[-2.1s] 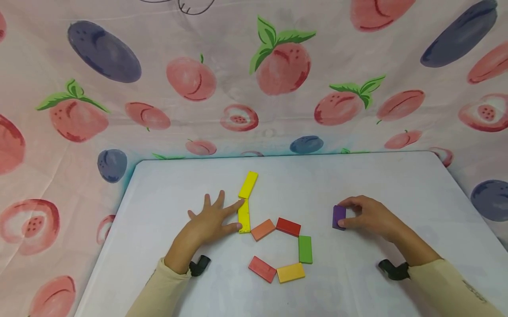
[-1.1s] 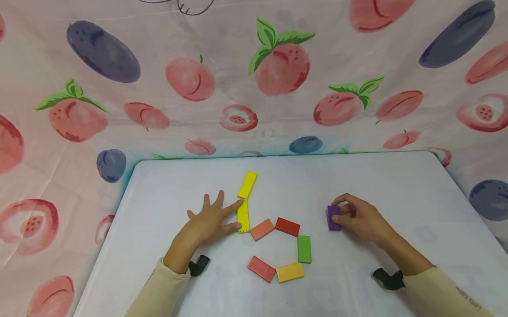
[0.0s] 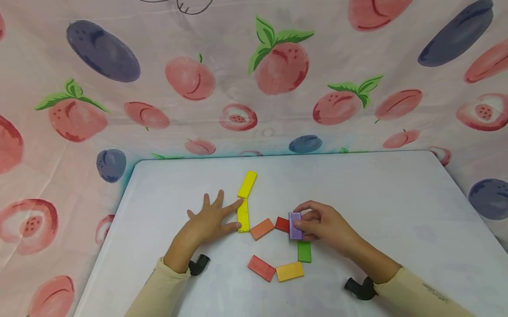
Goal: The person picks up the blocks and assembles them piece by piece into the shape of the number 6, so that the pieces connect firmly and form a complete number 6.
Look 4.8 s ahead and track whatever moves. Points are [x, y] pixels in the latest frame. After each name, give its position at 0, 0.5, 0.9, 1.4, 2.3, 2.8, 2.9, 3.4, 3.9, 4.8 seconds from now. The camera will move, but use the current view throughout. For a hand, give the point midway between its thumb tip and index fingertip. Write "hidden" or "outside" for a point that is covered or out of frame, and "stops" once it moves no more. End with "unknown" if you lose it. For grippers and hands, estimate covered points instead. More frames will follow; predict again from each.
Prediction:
purple block: [295, 225] [276, 231] [267, 236] [257, 238] [247, 243] stops
right hand: [294, 218] [277, 224] [267, 229] [257, 232] [249, 236] [247, 238] [248, 239] [248, 239] [248, 241] [252, 245]

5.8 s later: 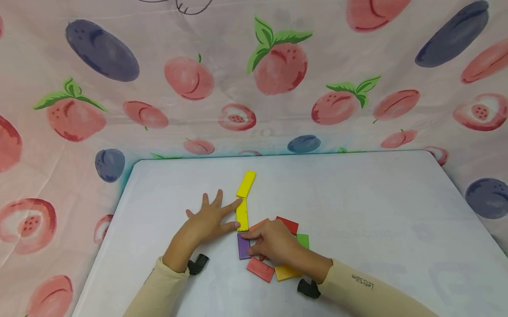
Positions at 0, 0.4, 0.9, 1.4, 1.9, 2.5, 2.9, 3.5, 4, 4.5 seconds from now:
right hand: [245, 245] [247, 245] [248, 251] [250, 249] [254, 253] [273, 261] [275, 246] [285, 224] [269, 225] [268, 226]

